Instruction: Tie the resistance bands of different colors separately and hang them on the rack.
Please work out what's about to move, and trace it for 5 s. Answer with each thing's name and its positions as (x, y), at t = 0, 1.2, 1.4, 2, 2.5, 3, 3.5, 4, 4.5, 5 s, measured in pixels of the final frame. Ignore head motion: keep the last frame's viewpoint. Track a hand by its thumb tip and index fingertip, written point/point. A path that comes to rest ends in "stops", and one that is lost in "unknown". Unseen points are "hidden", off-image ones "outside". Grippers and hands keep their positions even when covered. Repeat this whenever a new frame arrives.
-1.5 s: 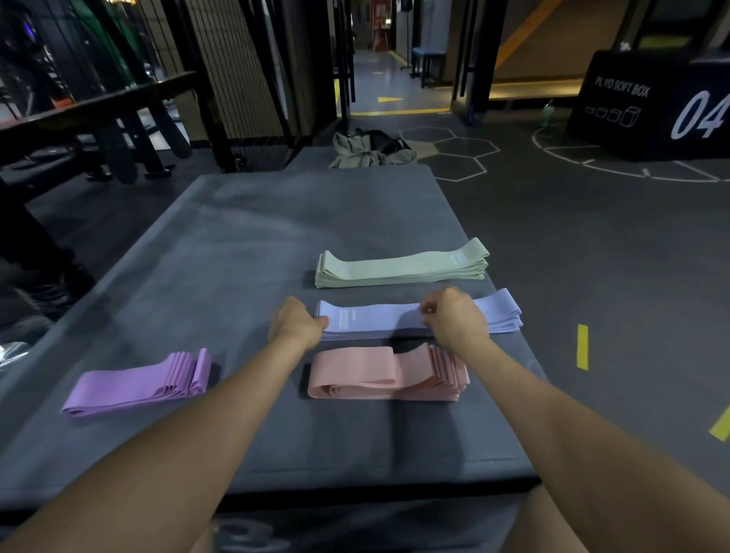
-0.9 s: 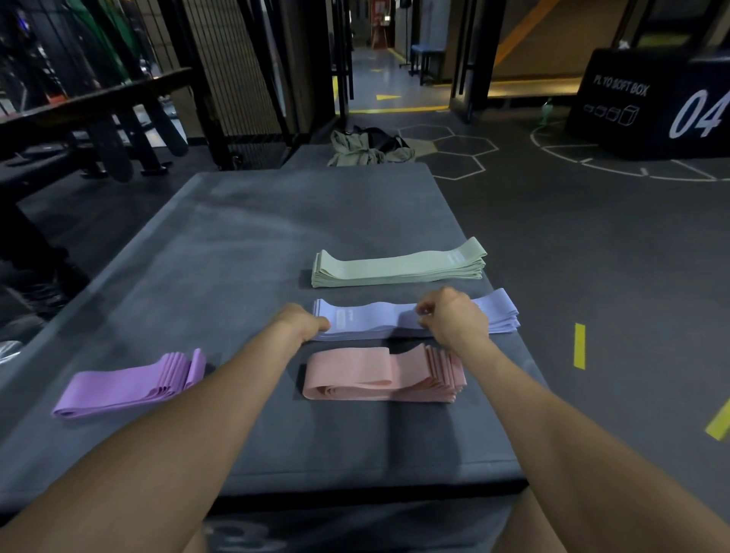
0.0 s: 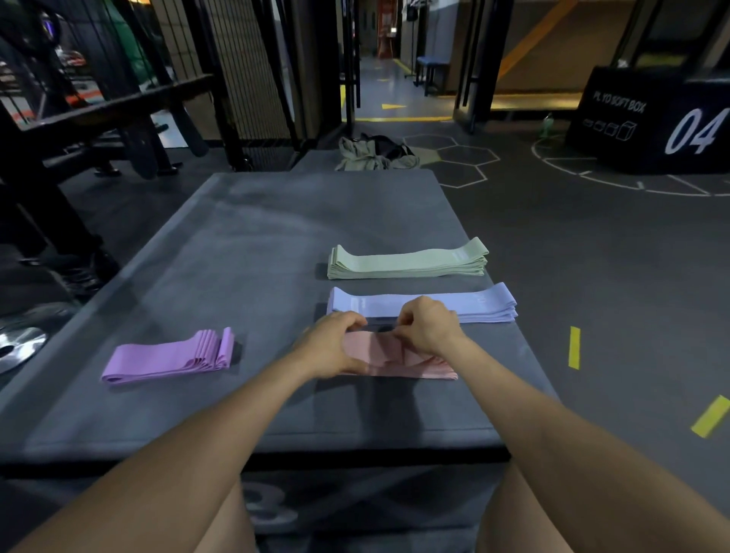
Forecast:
stack of blue resistance bands: (422, 301) (422, 301) (422, 301) (422, 301) (411, 302) (391, 286) (412, 291) (428, 294) (418, 291) (425, 296)
left hand: (372, 371)/(364, 322) (375, 358)/(382, 348) (373, 355)/(381, 345) (339, 305)/(324, 292) (340, 312)/(333, 311) (332, 256)/(329, 251) (409, 267)/(398, 266) (419, 290)/(426, 285) (397, 281)/(410, 270) (397, 293)/(408, 286)
right hand: (396, 327)/(397, 330) (428, 353)/(418, 357) (425, 352)/(416, 351) (418, 301)/(410, 297) (428, 308)/(418, 303) (415, 290)/(409, 284) (433, 277)/(432, 283) (439, 277)/(455, 289) (433, 281)/(442, 286) (459, 286)/(454, 261)

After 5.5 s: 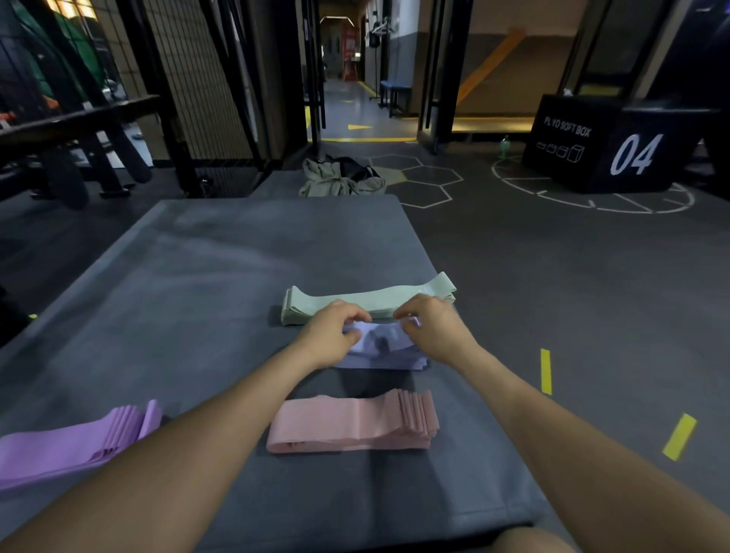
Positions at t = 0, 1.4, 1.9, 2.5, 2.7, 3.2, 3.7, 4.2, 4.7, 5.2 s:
stack of green resistance bands: (370, 299) (356, 304) (306, 297) (349, 300) (344, 299) (337, 294) (342, 293) (344, 295) (347, 293) (326, 301)
left hand: (355, 329)/(365, 318) (302, 296)/(298, 293) (271, 242)/(267, 241) (371, 278)/(355, 278) (344, 275)/(347, 272) (316, 286)/(306, 276) (322, 273)/(317, 279) (332, 279)/(324, 280) (323, 286)/(332, 284) (311, 294)/(317, 281)
right hand: (411, 318)/(397, 314) (374, 302)/(362, 298) (321, 272)/(319, 267) (356, 262)/(365, 278) (354, 275)/(371, 279) (359, 276)/(374, 279) (364, 282)/(377, 283) (365, 284)/(379, 284) (364, 278)/(371, 280) (319, 299)/(324, 281)

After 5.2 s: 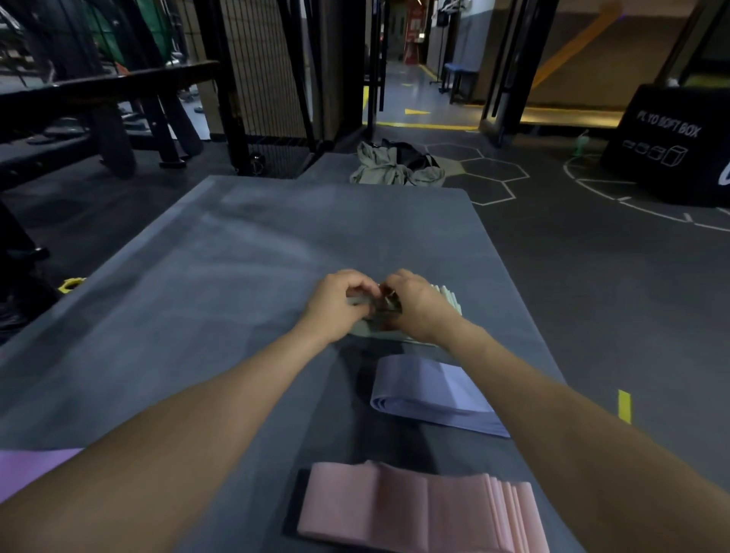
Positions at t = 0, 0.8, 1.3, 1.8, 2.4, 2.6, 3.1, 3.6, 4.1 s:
stack of green resistance bands: (382, 319) (375, 302) (408, 313) (316, 215) hidden hidden hidden hidden hidden
left hand: (365, 310)/(375, 295) (361, 309)/(355, 300) (397, 285)/(391, 274) (311, 195)/(304, 183) unknown
right hand: (375, 317)/(383, 294) (374, 313)/(372, 275) (427, 314)/(428, 287) (340, 166)/(333, 146) unknown

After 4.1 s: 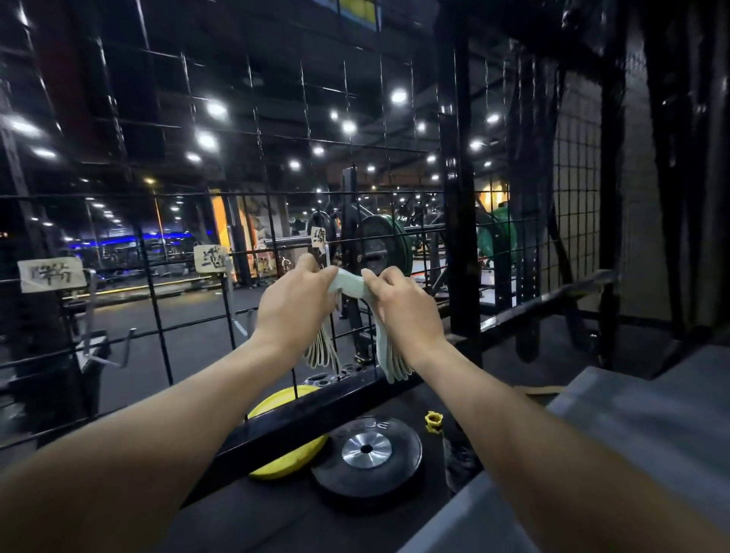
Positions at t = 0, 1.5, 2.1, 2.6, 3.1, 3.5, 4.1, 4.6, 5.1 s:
stack of green resistance bands: (356, 299) (343, 314) (356, 336) (360, 336) (370, 331) (366, 324) (362, 344) stops
left hand: (334, 288)/(337, 274) (327, 296)/(328, 268) (334, 309)/(335, 286) (343, 338)/(330, 302) (348, 350)/(333, 297) (350, 348)/(334, 301) (412, 469)/(415, 431) outside outside
right hand: (377, 294)/(365, 264) (340, 297)/(347, 312) (356, 310)/(364, 266) (365, 318)/(366, 291) (386, 329)/(387, 309) (372, 336)/(377, 304) (474, 458)/(481, 425) outside outside

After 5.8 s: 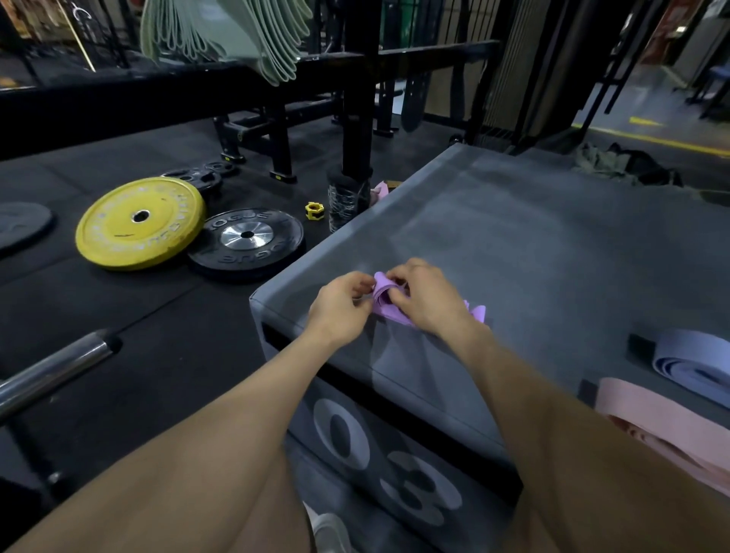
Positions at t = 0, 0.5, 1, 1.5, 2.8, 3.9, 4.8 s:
stack of purple resistance bands: (394, 302) (418, 301) (311, 287) hidden hidden hidden hidden
left hand: (371, 302)/(376, 287) (398, 294)/(389, 276) (301, 209)/(312, 200) unknown
right hand: (389, 283)/(388, 281) (411, 271)/(409, 279) (343, 192)/(341, 192) unknown

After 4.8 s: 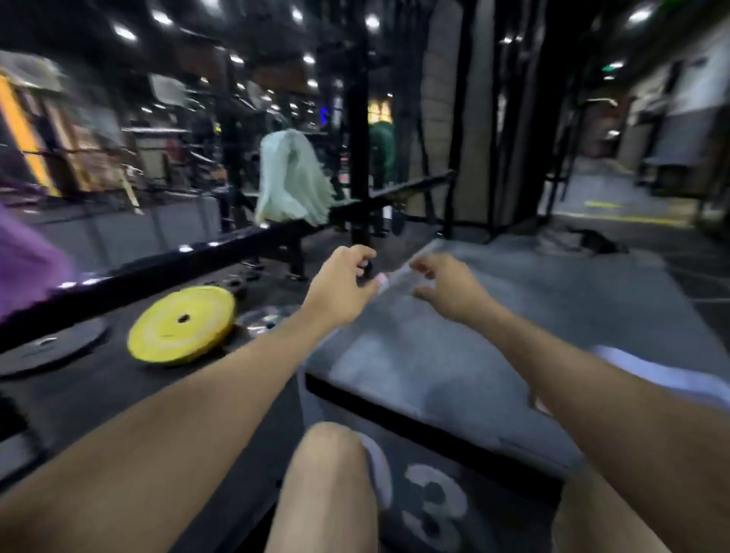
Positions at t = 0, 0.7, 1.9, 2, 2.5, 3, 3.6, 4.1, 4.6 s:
stack of pink resistance bands: (541, 405) (541, 405) (711, 414) (701, 411) (699, 409) (696, 408) (665, 351) (394, 263) (237, 188)
left hand: (380, 281)/(373, 254) (550, 420)/(534, 386) (578, 413)/(584, 401) (579, 415)/(583, 402) (579, 417)/(576, 404) (576, 416)/(577, 402) (569, 320)/(552, 305) (388, 240)/(379, 220) (196, 141)/(203, 135)
right hand: (412, 290)/(411, 265) (602, 405)/(596, 383) (602, 413)/(601, 392) (589, 421)/(598, 400) (590, 416)/(602, 406) (595, 439)/(613, 420) (589, 321)/(592, 322) (409, 196)/(409, 199) (252, 129)/(260, 142)

